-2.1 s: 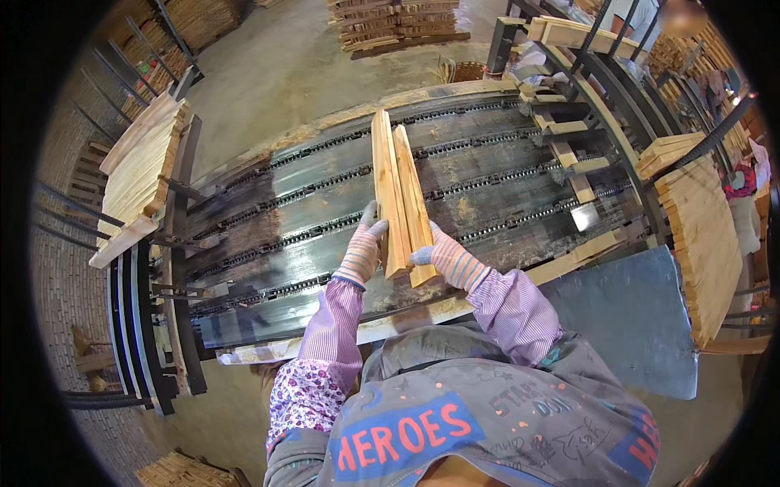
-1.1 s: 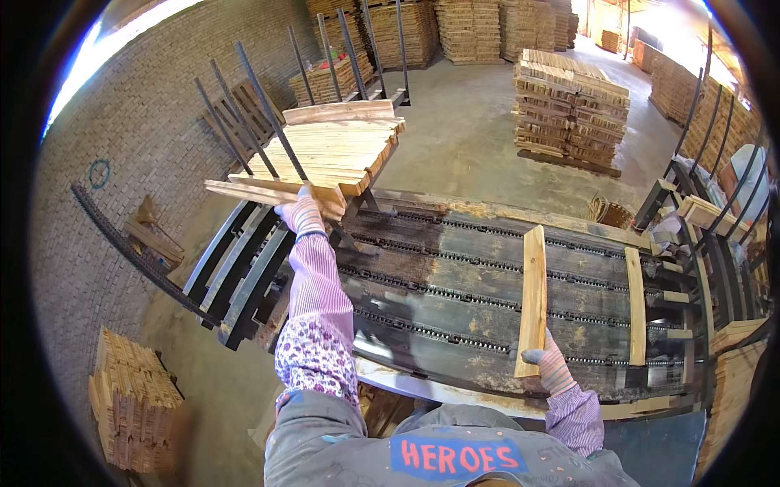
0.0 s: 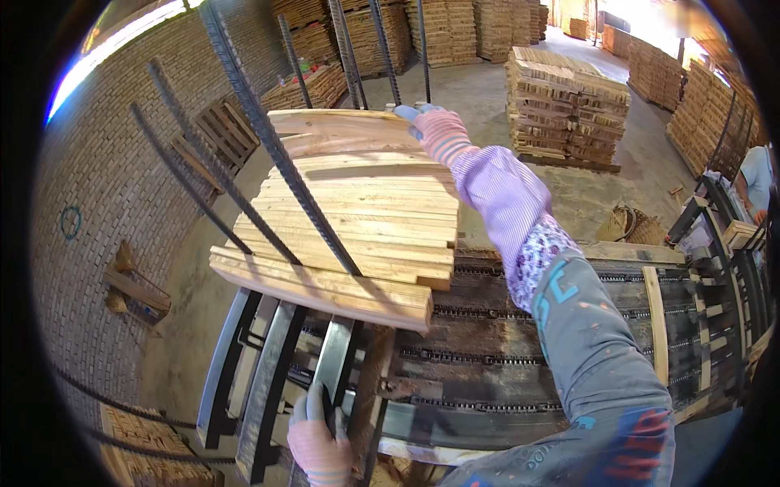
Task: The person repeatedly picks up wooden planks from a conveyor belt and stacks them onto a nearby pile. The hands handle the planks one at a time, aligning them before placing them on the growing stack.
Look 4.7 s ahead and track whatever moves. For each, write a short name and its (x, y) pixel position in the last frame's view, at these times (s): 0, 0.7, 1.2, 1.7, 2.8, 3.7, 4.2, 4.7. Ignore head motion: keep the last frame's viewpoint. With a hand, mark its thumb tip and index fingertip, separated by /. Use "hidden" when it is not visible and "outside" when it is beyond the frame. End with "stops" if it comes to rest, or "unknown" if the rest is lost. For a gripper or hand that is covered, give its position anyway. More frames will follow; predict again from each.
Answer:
wooden plank: (657, 323) (657, 323) (657, 323) (604, 329) (629, 336) (640, 352) (658, 332) (659, 333)
wooden plank: hidden hidden (686, 333) (686, 333) (667, 345) (668, 351) (685, 339) (683, 341)
left hand: (336, 413)/(317, 384) (336, 406)/(318, 378) (347, 404)/(315, 376) (614, 425)/(604, 405) (661, 392)/(645, 374) (670, 389)/(662, 387) (692, 386)/(680, 363) (697, 369)/(683, 356)
right hand: (414, 130)/(402, 113) (551, 198)/(558, 162) (627, 393)/(645, 378) (631, 376)/(621, 365) (667, 398)/(661, 386) (671, 406)/(670, 382) (693, 362)/(685, 343) (692, 356)/(684, 338)

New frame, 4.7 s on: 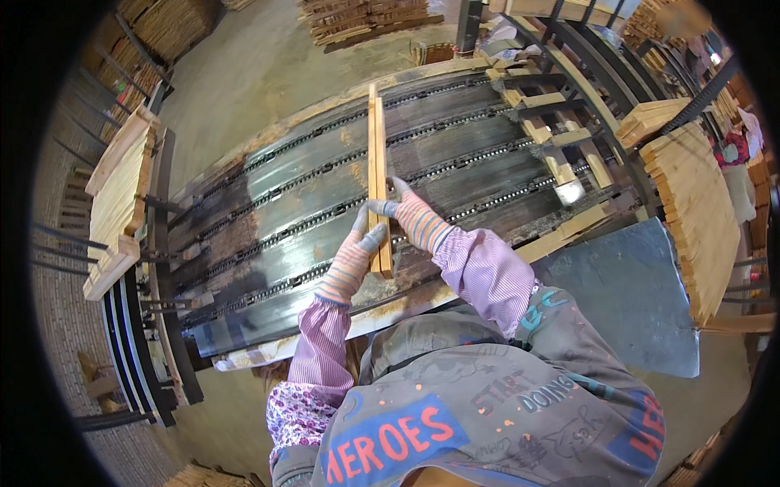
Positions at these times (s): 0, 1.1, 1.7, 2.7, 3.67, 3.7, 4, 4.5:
wooden plank: (373, 180) (450, 151) (452, 154) (447, 160) (439, 157) (438, 156) (431, 180) (405, 195)
wooden plank: (381, 183) (426, 164) (432, 164) (432, 168) (431, 163) (431, 162) (429, 187) (410, 196)
wooden plank: (536, 128) (532, 123) (474, 157) (474, 161) (465, 159) (463, 159) (452, 182) (425, 191)
wooden plank: hidden (660, 117) (660, 117) (528, 138) (501, 140) (499, 146) (482, 176) (444, 186)
wooden plank: hidden hidden (597, 131) (597, 131) (503, 133) (499, 138) (472, 172) (448, 176)
left hand: (380, 225)/(370, 207) (439, 238)/(428, 220) (455, 226)/(424, 195) (451, 223)/(435, 209) (455, 225)/(436, 203) (458, 224)/(437, 201) (433, 224)/(426, 213) (406, 233)/(422, 238)
right hand: (367, 206)/(384, 179) (524, 159)/(508, 166) (445, 240)/(441, 224) (502, 222)/(494, 196) (493, 184)/(495, 164) (492, 185)/(488, 170) (457, 243)/(454, 213) (440, 254)/(436, 207)

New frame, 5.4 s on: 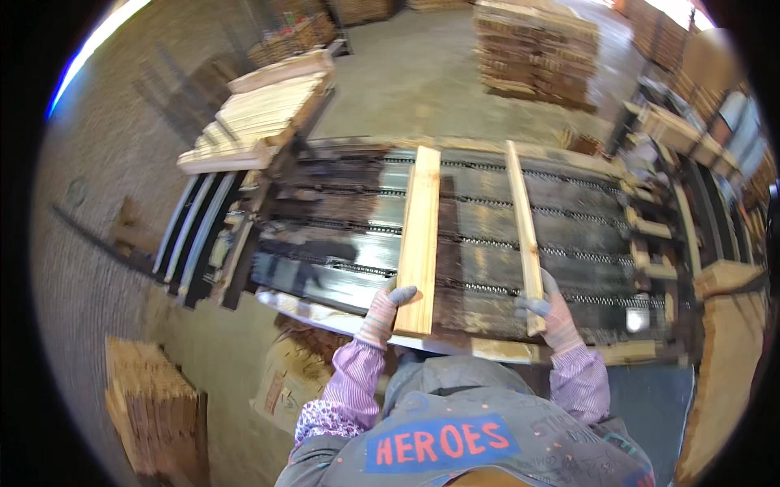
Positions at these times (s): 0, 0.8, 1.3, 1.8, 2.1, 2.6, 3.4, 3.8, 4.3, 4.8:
wooden plank: (420, 240) (208, 171) (216, 175) stops
wooden plank: (414, 242) (209, 166) (215, 167) hidden hidden hidden hidden hidden hidden hidden
wooden plank: (408, 245) (212, 161) (219, 163) hidden hidden hidden hidden hidden hidden hidden
wooden plank: (405, 247) (215, 158) (221, 160) hidden hidden hidden hidden hidden hidden hidden
wooden plank: (525, 235) (484, 213) (449, 180) (429, 186) (450, 212) (486, 211) (571, 217) (534, 222) (497, 229) (475, 220)
short wooden plank: hidden (569, 211) (569, 211) (569, 211) (568, 206) (559, 231) (577, 222) (555, 227) (510, 226) (489, 217)
wooden plank: hidden hidden (614, 234) (614, 234) (614, 234) (614, 234) (586, 219) (560, 219) (562, 162) (557, 183)
short wooden plank: hidden hidden hidden hidden hidden (643, 211) (643, 211) (643, 211) (573, 188) (546, 206)
left hand: (412, 289)/(412, 276) (238, 152)/(218, 178) (212, 179)/(204, 177) (436, 273)/(440, 256) (439, 274)/(445, 260) (477, 272)/(478, 262) (494, 280)/(496, 278) (501, 277)/(508, 284) (476, 271)/(479, 267) (458, 284)/(454, 260)
right hand: (526, 300)/(534, 270) (495, 284)/(504, 251) (451, 266)/(474, 234) (446, 261)/(448, 244) (544, 256)/(570, 239) (533, 263)/(523, 262) (551, 289)/(576, 262) (517, 268)/(538, 249) (548, 223)/(568, 202) (548, 228)/(544, 222)

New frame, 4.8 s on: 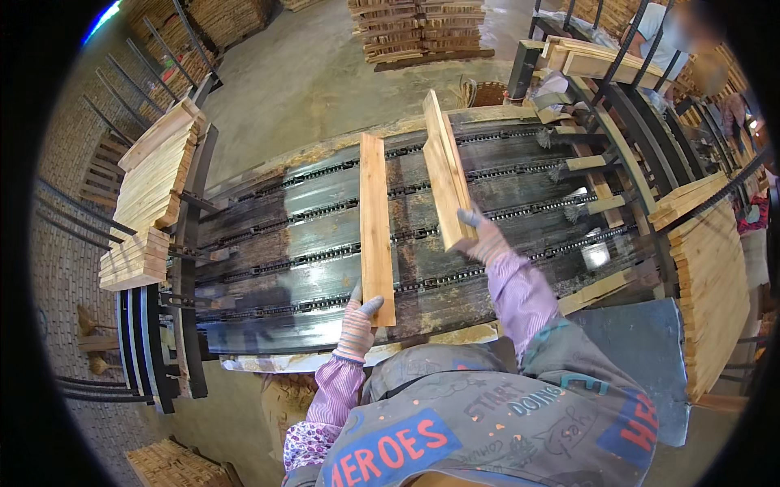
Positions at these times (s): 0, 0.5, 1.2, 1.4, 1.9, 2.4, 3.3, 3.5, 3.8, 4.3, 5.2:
wooden plank: (377, 229) (247, 201) (133, 282) (131, 283) (134, 283) (134, 283) (154, 287) (160, 269) (160, 263) (147, 276) (147, 276)
short wooden plank: (374, 237) (223, 248) (113, 291) hidden hidden hidden hidden hidden hidden hidden hidden
wooden plank: (448, 164) (482, 150) (450, 156) (391, 97) (172, 99) (181, 131) (179, 116) stops
short wooden plank: (444, 195) (470, 196) (436, 185) (354, 144) (137, 136) (142, 150) hidden hidden hidden hidden hidden
wooden plank: hidden hidden (557, 169) (557, 169) (557, 169) (557, 169) (557, 169) (557, 169) (557, 169) (557, 169) (393, 228)
left hand: (381, 301)/(371, 276) (294, 321)/(258, 280) (147, 266)/(130, 281) (168, 267)/(136, 264) (164, 335)/(144, 326) (163, 334)/(147, 320) (131, 302)/(130, 294) (138, 281)/(143, 276) (128, 268)/(130, 280) (119, 281)/(131, 275) (412, 290)/(412, 275)
right hand: (459, 210)/(456, 201) (479, 224)/(481, 196) (463, 209)/(460, 203) (394, 184)/(395, 162) (175, 128)/(177, 100) (175, 133)/(173, 113) (361, 248)/(355, 225) (357, 259)/(348, 236) (359, 269)/(352, 246) (446, 240)/(451, 220) (418, 296)/(404, 268)

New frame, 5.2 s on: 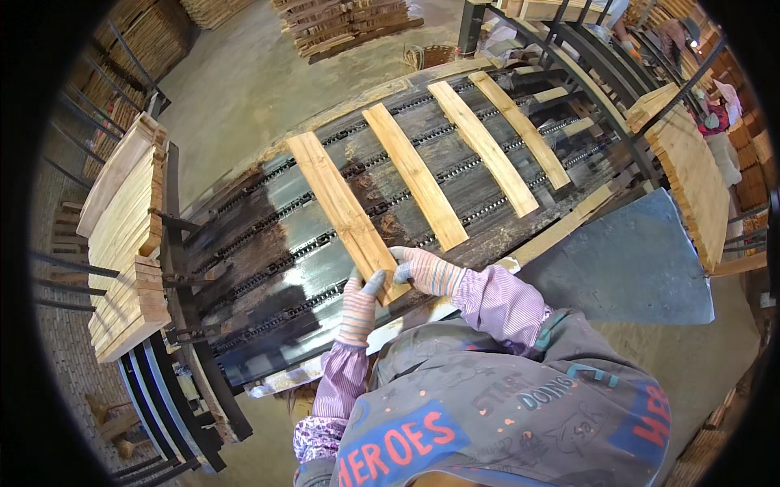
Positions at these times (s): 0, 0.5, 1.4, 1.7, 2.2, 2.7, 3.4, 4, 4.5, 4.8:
wooden plank: (346, 217) (411, 177) (412, 180) (422, 174) (494, 154) (493, 167) (513, 141) (536, 142) (536, 146) (533, 161)
wooden plank: (416, 174) (453, 157) (432, 175) (442, 168) (511, 147) (519, 154) (538, 134) (560, 139) (564, 139) (561, 162)
wooden plank: (485, 146) (485, 146) (482, 147) (492, 137) (522, 142) (530, 141) (543, 108) (561, 140) (561, 139) (554, 121)
wooden plank: (522, 128) (522, 128) (484, 144) (493, 134) (525, 140) (535, 141) (548, 108) (570, 141) (574, 141) (567, 122)
wooden plank: hidden hidden (603, 94) (603, 94) (603, 94) (603, 94) (578, 105) (626, 125) (641, 128) (634, 119)
left hand: (379, 272)/(376, 258) (441, 254)/(418, 235) (443, 241)/(431, 210) (458, 240)/(440, 213) (518, 195)/(499, 183) (525, 213)/(513, 211) (551, 191)/(523, 177) (568, 181)/(538, 168) (556, 190)/(547, 187) (552, 202)/(542, 202)
right hand: (387, 276)/(368, 253) (463, 227)/(473, 186) (488, 199)/(495, 158) (494, 177)/(491, 147) (515, 183)/(509, 158) (529, 179)/(516, 156) (556, 153)/(558, 122) (575, 190)/(554, 166) (576, 199)/(555, 167) (569, 181)/(556, 149)

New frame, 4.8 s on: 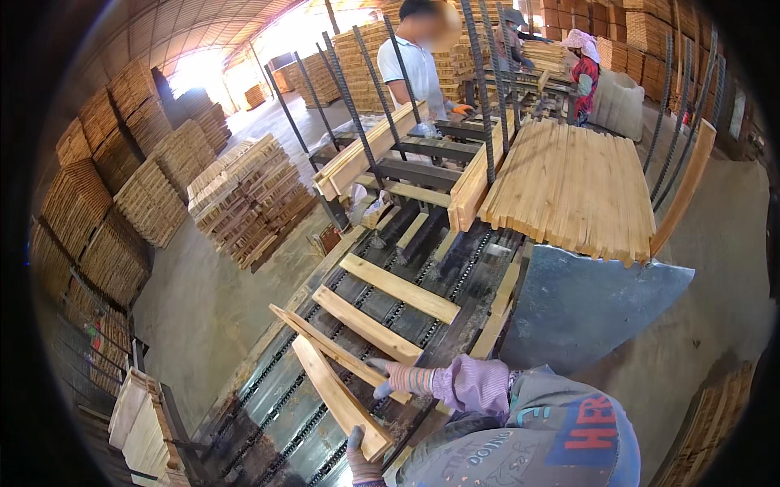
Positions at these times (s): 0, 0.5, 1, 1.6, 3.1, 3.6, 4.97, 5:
wooden plank: (339, 396) outside outside outside stops
wooden plank: (345, 398) outside outside outside hidden hidden hidden hidden
wooden plank: (338, 353) (362, 340) (336, 349) (154, 341) (135, 392) stops
wooden plank: (342, 352) (362, 339) (333, 350) (146, 352) hidden hidden hidden hidden
wooden plank: (349, 353) (345, 352) (306, 375) (136, 372) hidden hidden hidden hidden
wooden plank: (366, 325) (366, 325) (366, 325) (366, 325) (290, 408) (288, 404) (367, 326) (367, 326)
wooden plank: (400, 287) hidden hidden hidden (312, 379) (329, 355) (375, 315) (376, 314)
wooden plank: hidden hidden hidden hidden (387, 279) (387, 279) (378, 323) (378, 323)
left hand: (355, 431)/(362, 423) outside outside outside (348, 431)/(316, 427) (319, 434)/(302, 414) (399, 357)/(395, 353) (399, 356)/(396, 353)
right hand: (374, 397)/(364, 363) (394, 366)/(385, 363) (372, 374)/(358, 365) (199, 386)/(187, 361) (364, 421)/(348, 389) (362, 370)/(355, 370) (394, 324)/(393, 307) (391, 310)/(392, 289)

